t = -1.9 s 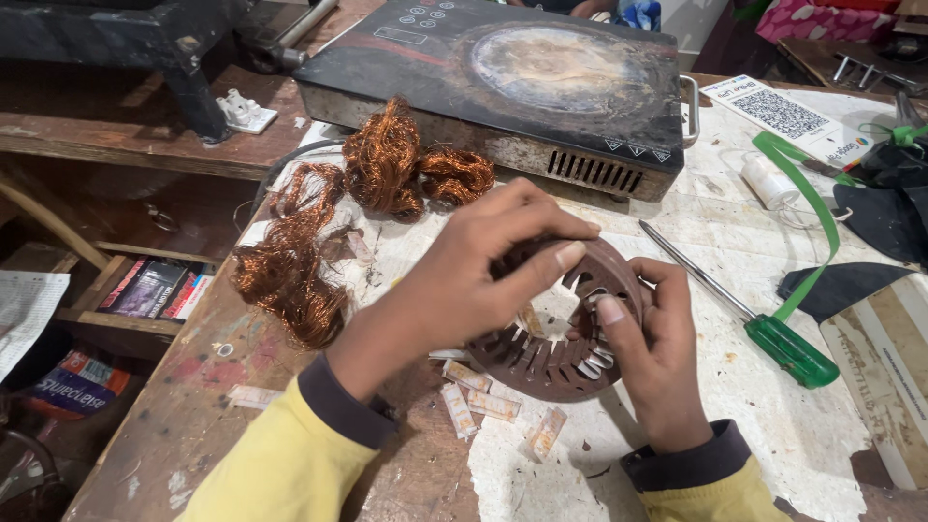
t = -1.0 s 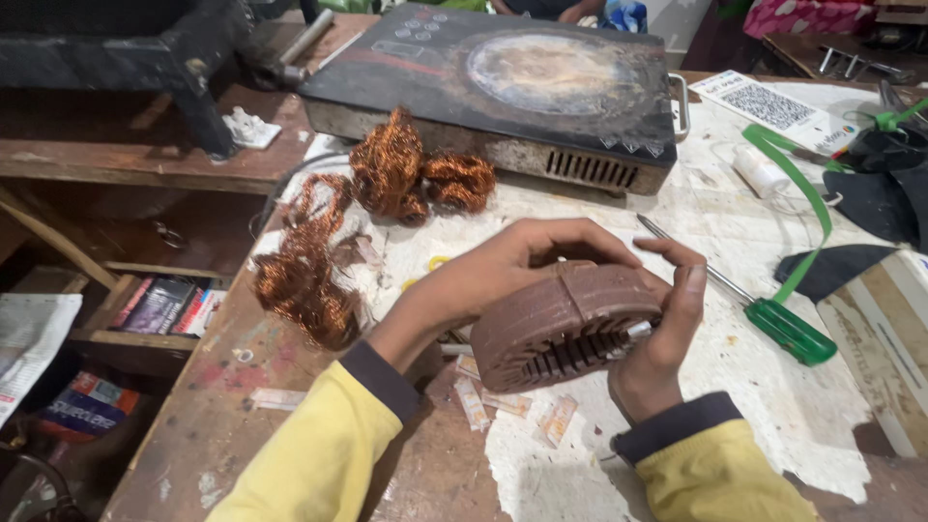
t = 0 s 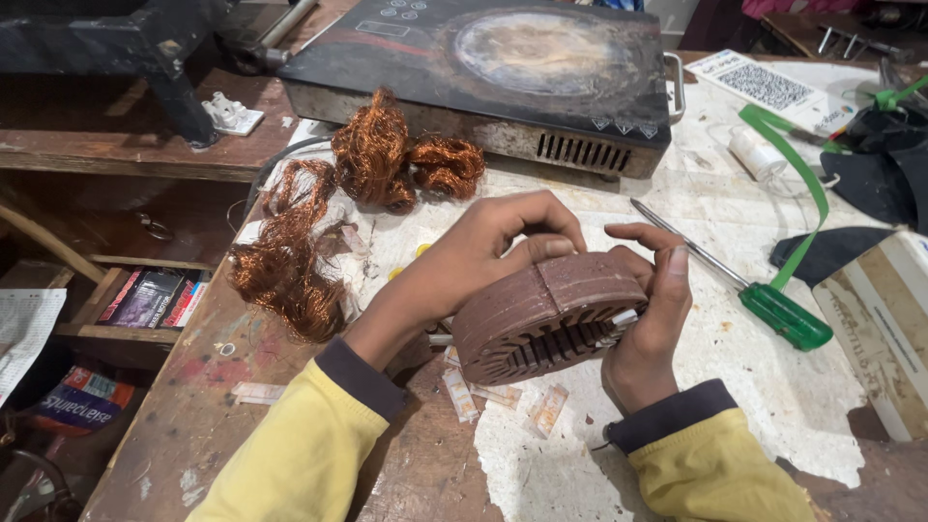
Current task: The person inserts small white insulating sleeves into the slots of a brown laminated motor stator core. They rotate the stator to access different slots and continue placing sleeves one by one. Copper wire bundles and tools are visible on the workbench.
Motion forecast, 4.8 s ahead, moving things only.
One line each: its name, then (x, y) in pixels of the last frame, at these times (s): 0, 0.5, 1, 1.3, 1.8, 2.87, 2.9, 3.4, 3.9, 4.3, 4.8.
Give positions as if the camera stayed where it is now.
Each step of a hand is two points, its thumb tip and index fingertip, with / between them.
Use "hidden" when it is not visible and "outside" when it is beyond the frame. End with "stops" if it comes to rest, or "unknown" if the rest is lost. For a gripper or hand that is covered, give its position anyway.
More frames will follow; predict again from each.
brown slotted motor stator core: (548, 318) (557, 322) (536, 304) (528, 303) (529, 306) (527, 308) (528, 308) (522, 309) (547, 314) (512, 329) (512, 327)
left hand: (566, 252)/(568, 248) (590, 254)/(567, 187) (588, 266)/(562, 217) (557, 274)/(565, 223) (566, 281)/(572, 223) (564, 290)/(570, 239) (564, 289)/(569, 237) (558, 285)/(563, 231) (592, 271)/(567, 242) (539, 253)/(562, 225) (522, 253)/(529, 228)
right hand: (682, 253)/(619, 234) (688, 258)/(614, 242) (607, 267)/(590, 233) (599, 274)/(586, 226) (590, 282)/(587, 231) (582, 292)/(573, 239) (582, 291)/(571, 239) (576, 288)/(561, 239) (629, 273)/(565, 252) (630, 273)/(561, 254) (629, 270)/(561, 267)

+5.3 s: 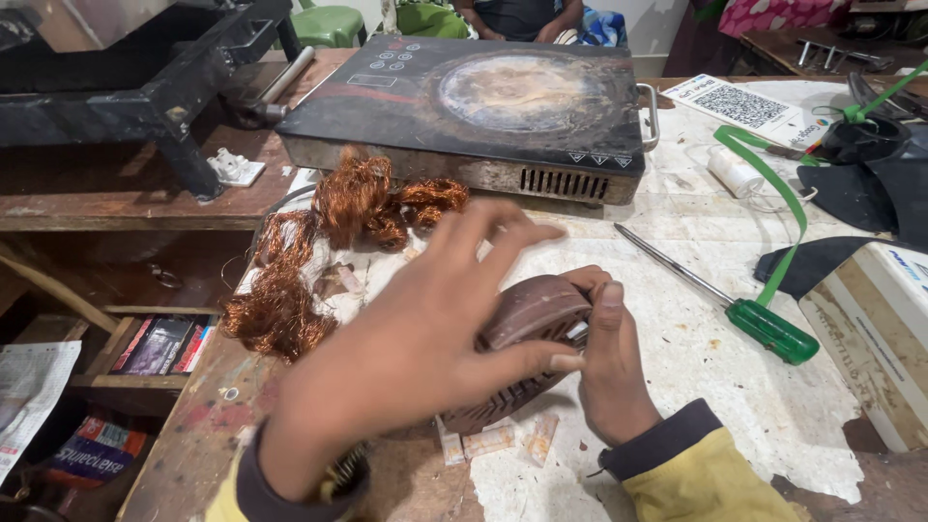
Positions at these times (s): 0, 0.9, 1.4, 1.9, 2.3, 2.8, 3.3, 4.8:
brown slotted motor stator core: (522, 341) (511, 326) (514, 330) (517, 340) (523, 338) (525, 342) (533, 341) (542, 342)
left hand: (557, 338)/(537, 231) (538, 284)/(520, 233) (548, 303)/(531, 246) (547, 320)/(540, 256) (552, 319)/(544, 257) (551, 326)/(547, 256) (551, 325)/(550, 257) (568, 347)/(559, 266)
right hand: (621, 289)/(551, 294) (567, 298)/(555, 268) (574, 311)/(568, 277) (573, 323)/(569, 285) (579, 320)/(574, 286) (580, 326)/(574, 288) (589, 324)/(577, 285) (597, 340)/(591, 290)

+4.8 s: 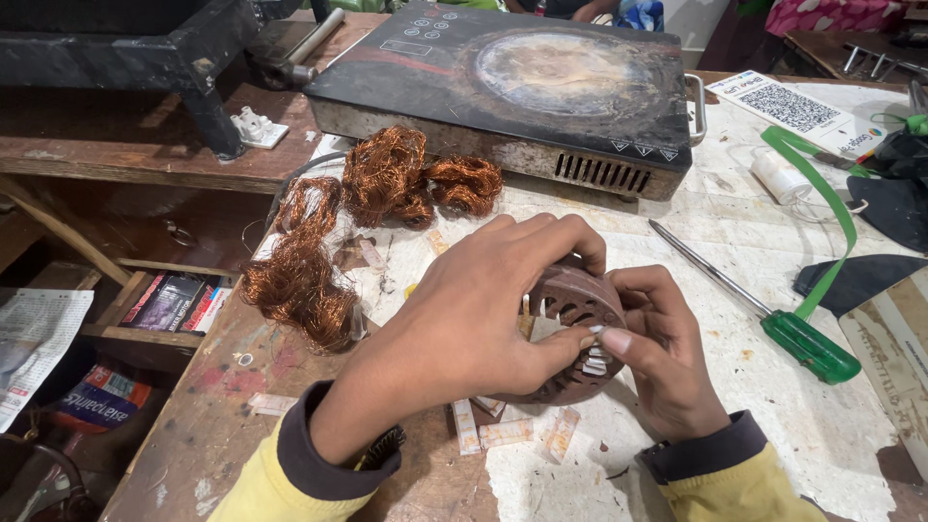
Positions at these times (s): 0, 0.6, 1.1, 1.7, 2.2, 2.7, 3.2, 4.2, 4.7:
brown slotted motor stator core: (558, 335) (559, 346) (566, 343) (560, 328) (555, 336) (553, 329) (535, 333) (528, 353) (533, 347)
left hand: (589, 343)/(587, 259) (563, 346)/(588, 271) (585, 349)/(592, 278) (574, 335)/(575, 260) (552, 338)/(574, 269) (563, 336)/(569, 269) (556, 317)/(553, 269) (541, 289)/(559, 278) (548, 278)/(546, 265)
right hand: (613, 338)/(610, 286) (608, 348)/(609, 297) (610, 340)/(610, 293) (602, 331)/(604, 279) (598, 334)/(601, 284) (596, 331)/(602, 280) (600, 318)/(581, 269) (609, 313)/(588, 237) (613, 308)/(582, 265)

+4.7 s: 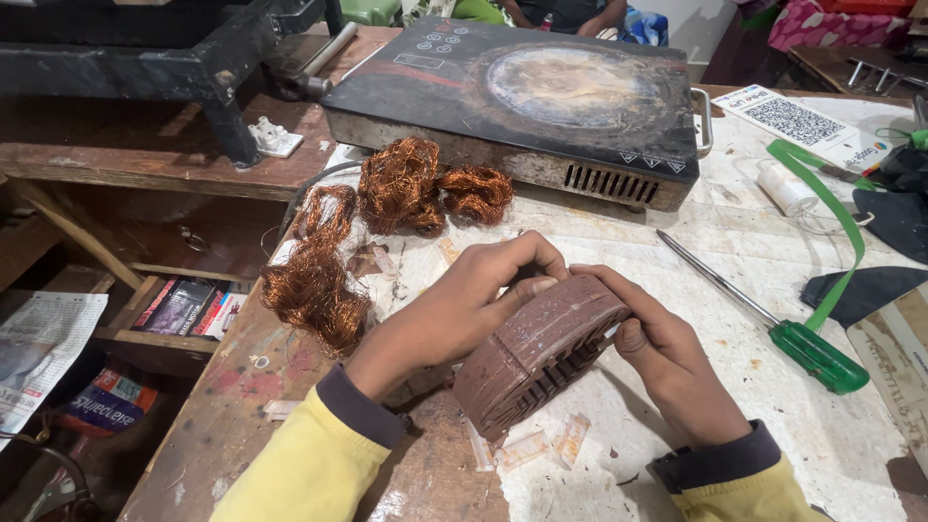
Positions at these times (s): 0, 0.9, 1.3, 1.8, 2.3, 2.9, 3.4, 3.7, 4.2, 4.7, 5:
brown slotted motor stator core: (541, 355) (545, 357) (543, 341) (537, 339) (545, 340) (554, 339) (558, 347) (564, 343) (568, 339) (551, 344) (548, 344)
left hand: (557, 287)/(554, 274) (542, 269)/(543, 253) (582, 317)/(558, 256) (570, 313)/(563, 253) (577, 325)/(570, 260) (580, 337)/(558, 279) (579, 363)/(553, 295) (579, 358)/(564, 295) (579, 331)/(567, 276) (556, 341)/(555, 275) (555, 346)/(546, 288)
right hand: (621, 317)/(589, 274) (625, 321)/(591, 274) (593, 305)/(580, 254) (596, 324)/(584, 260) (594, 335)/(590, 271) (600, 344)/(591, 278) (597, 361)/(596, 289) (601, 360)/(593, 287) (599, 341)/(593, 274) (589, 341)/(584, 276) (583, 348)/(575, 281)

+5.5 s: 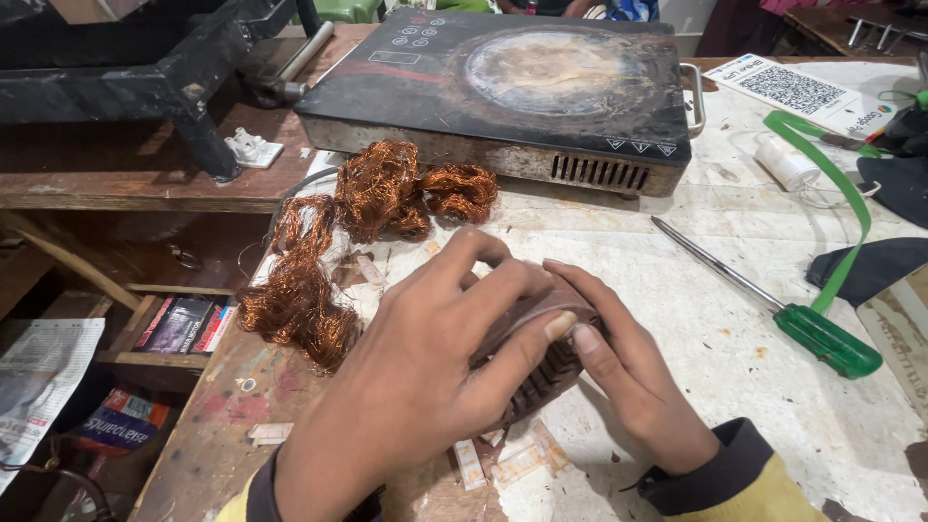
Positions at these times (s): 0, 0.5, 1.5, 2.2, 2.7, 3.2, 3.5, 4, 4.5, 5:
brown slotted motor stator core: (531, 348) (513, 357) (511, 358) (513, 359) (509, 356) (492, 318) (501, 323) (506, 322) (509, 327) (523, 336)
left hand: (550, 334)/(537, 289) (524, 296)/(547, 256) (532, 303)/(513, 261) (479, 265)/(476, 237) (464, 219)/(472, 203) (505, 253)/(492, 228) (519, 282)/(502, 239) (534, 300)/(494, 233) (546, 313)/(502, 248) (551, 342)/(513, 270)
right hand: (579, 324)/(550, 265) (587, 323)/(555, 264) (574, 318)/(548, 259) (583, 320)/(550, 264) (576, 316)/(548, 263) (555, 297)/(544, 252) (565, 305)/(554, 265) (568, 310)/(558, 270) (569, 327)/(575, 278) (573, 347)/(585, 286)

